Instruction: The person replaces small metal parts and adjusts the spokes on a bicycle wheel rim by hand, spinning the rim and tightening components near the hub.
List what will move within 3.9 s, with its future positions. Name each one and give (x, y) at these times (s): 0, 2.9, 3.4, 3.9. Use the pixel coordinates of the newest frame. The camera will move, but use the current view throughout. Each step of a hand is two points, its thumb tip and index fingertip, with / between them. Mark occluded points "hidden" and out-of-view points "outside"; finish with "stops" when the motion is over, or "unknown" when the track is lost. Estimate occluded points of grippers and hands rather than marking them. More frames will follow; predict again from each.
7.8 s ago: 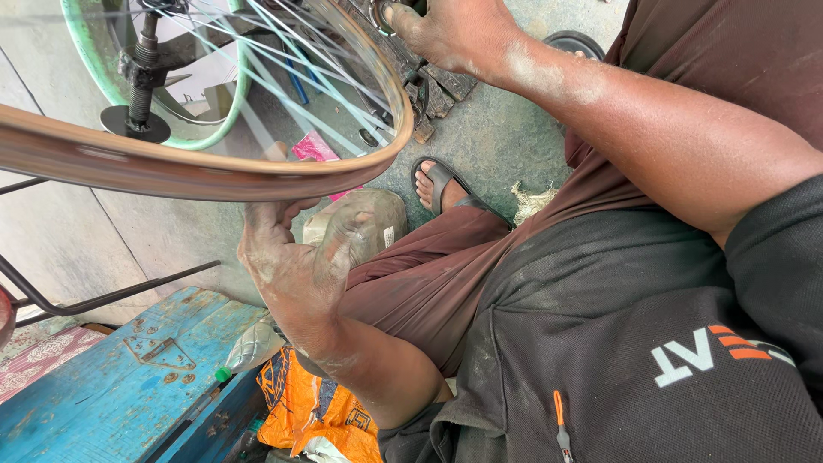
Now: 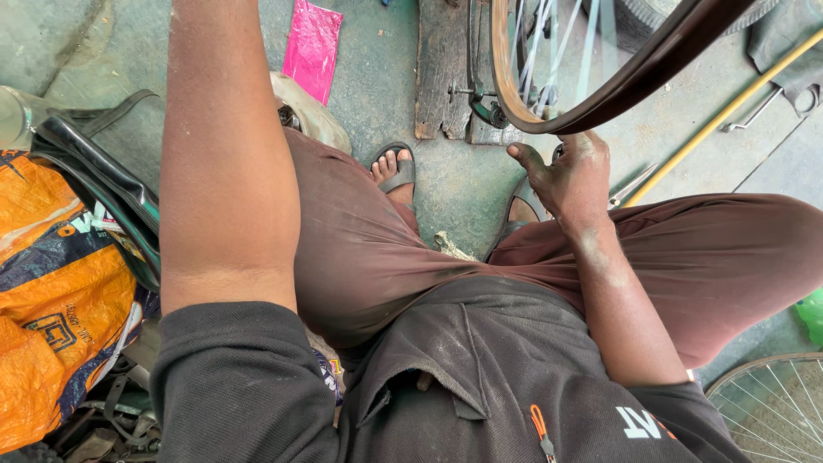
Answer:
rusty spoked bicycle wheel: (604, 51) hidden (460, 30) outside
round metal spoke wrench: (559, 154) (626, 151) (670, 105) (525, 121)
right hand: (506, 153)/(537, 113) (582, 142)/(596, 128) (668, 93)/(679, 89) (535, 113)/(527, 102)

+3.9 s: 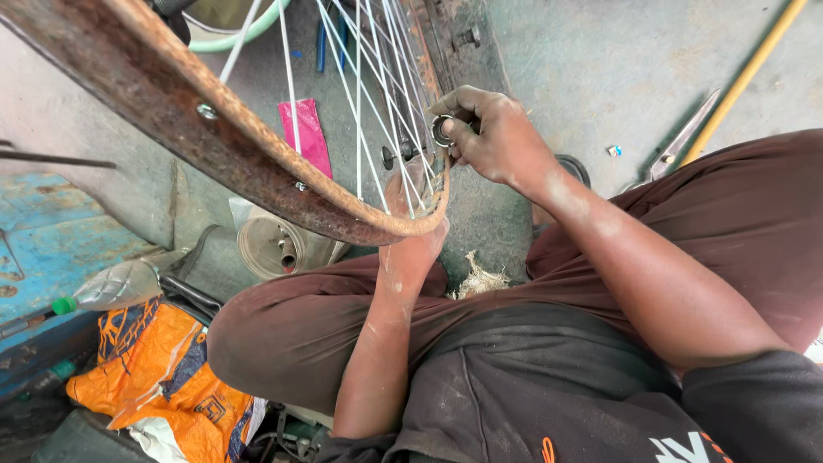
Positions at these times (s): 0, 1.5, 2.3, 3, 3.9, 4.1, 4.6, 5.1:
rusty spoked bicycle wheel: (276, 96) (310, 82) (357, 78) (296, 84) (288, 79) (281, 73) (275, 62) (265, 51)
round metal spoke wrench: (444, 130) (443, 108) (465, 103) (432, 111) (431, 127) (428, 130) (423, 136) (419, 134)
left hand: (437, 200)/(424, 159) (436, 214)/(423, 166) (429, 206)/(417, 185) (430, 206)/(421, 166) (430, 204)/(426, 171) (429, 204)/(427, 174) (428, 202)/(425, 177) (428, 199)/(424, 170)
right hand: (447, 120)/(440, 108) (449, 99)/(441, 90) (460, 105)/(439, 91) (432, 110)/(430, 95) (424, 132)/(421, 110) (424, 135)/(421, 113) (409, 140)/(436, 123) (409, 137)/(436, 129)

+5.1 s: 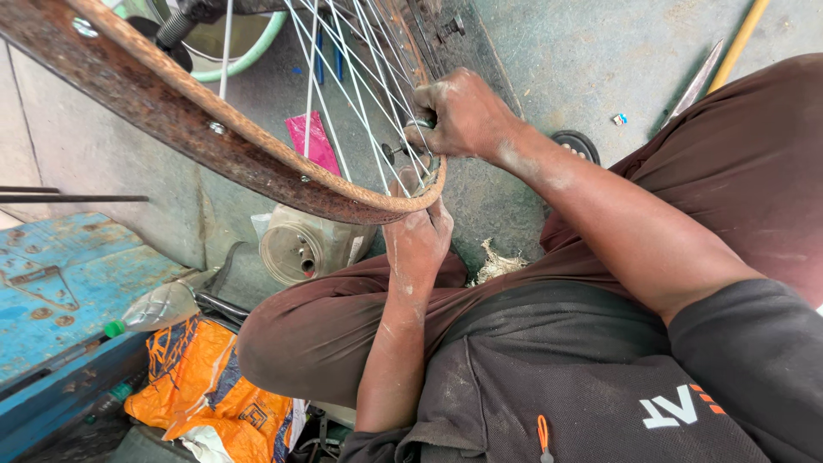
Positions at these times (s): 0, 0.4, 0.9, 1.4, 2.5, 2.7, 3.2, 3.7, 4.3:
rusty spoked bicycle wheel: (257, 84) (249, 74) (243, 70) (242, 71) (254, 76) (255, 74) (251, 78) (247, 75) (261, 61)
round metal spoke wrench: (418, 131) (419, 134) (409, 106) (410, 118) (417, 154) (419, 155) (417, 156) (423, 153) (421, 164)
left hand: (434, 194)/(424, 167) (439, 197)/(429, 166) (441, 197)/(434, 169) (441, 198)/(435, 173) (440, 195)/(430, 166) (442, 193)/(418, 163) (438, 194)/(415, 163) (435, 197)/(410, 160) (438, 200)/(430, 189)
right hand: (409, 136)/(434, 123) (418, 123)/(423, 120) (418, 105)/(417, 94) (423, 113)/(422, 105) (420, 151)/(409, 141) (426, 150)/(413, 135) (419, 157)/(407, 138) (422, 151)/(423, 136) (429, 171)/(410, 149)

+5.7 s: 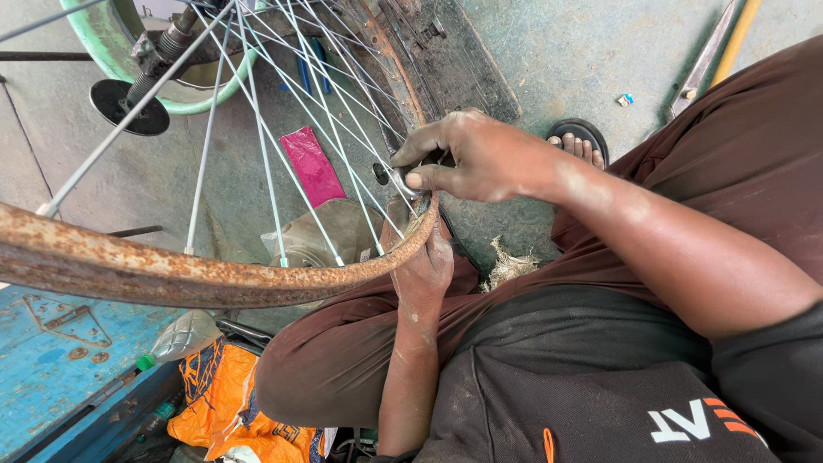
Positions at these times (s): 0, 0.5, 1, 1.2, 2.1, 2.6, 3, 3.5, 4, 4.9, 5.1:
rusty spoked bicycle wheel: (225, 122) (220, 114) (208, 100) (206, 108) (223, 117) (221, 117) (228, 121) (224, 125) (217, 118) (220, 125) (219, 125)
round metal spoke wrench: (406, 180) (408, 186) (403, 185) (391, 166) (415, 137) (410, 154) (412, 151) (412, 157) (414, 162) (409, 184) (408, 182)
left hand: (432, 210)/(430, 190) (433, 210)/(433, 202) (429, 214)/(425, 200) (428, 214)/(423, 194) (432, 212)/(424, 210) (433, 213)/(424, 208) (435, 215)/(426, 204) (434, 215)/(426, 198) (433, 215)/(427, 191) (435, 212)/(422, 196) (435, 211)/(415, 201)
right hand: (409, 187)/(399, 164) (400, 196)/(410, 166) (394, 191)/(405, 165) (402, 160)/(399, 148) (423, 127)/(408, 119) (420, 146)/(412, 132) (413, 156)/(410, 136) (400, 162)/(418, 143) (421, 152)/(408, 147) (402, 189)/(400, 163) (399, 202)/(404, 164)

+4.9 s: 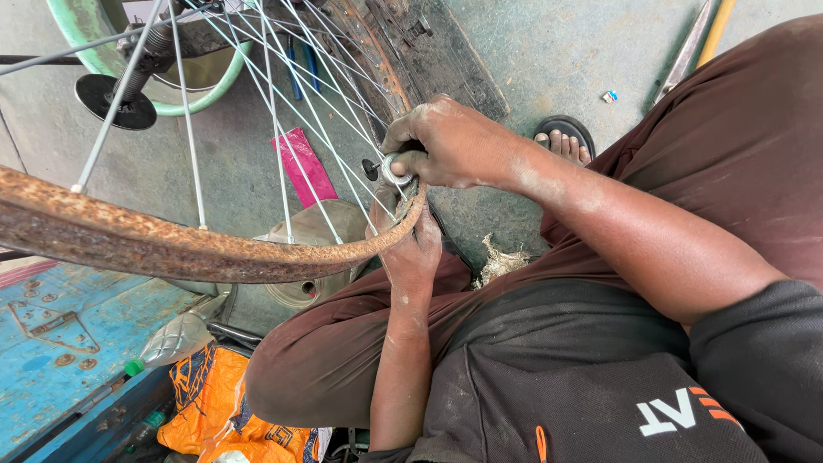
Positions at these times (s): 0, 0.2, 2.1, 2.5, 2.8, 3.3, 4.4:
rusty spoked bicycle wheel: (212, 109) (211, 110) (231, 50) (255, 30) (261, 18) (256, 18) (264, 16)
round metal spoke wrench: (397, 168) (397, 166) hidden outside outside hidden hidden
left hand: (424, 197)/(411, 181) (423, 195)/(404, 186) (424, 189)/(410, 180) (402, 193)/(390, 186) (384, 191)/(371, 182) (342, 194)/(330, 182) (330, 199)/(321, 179)
right hand: (391, 173)/(389, 148) (389, 185)/(392, 150) (449, 5)/(437, 17) outside/(443, 10) outside unknown

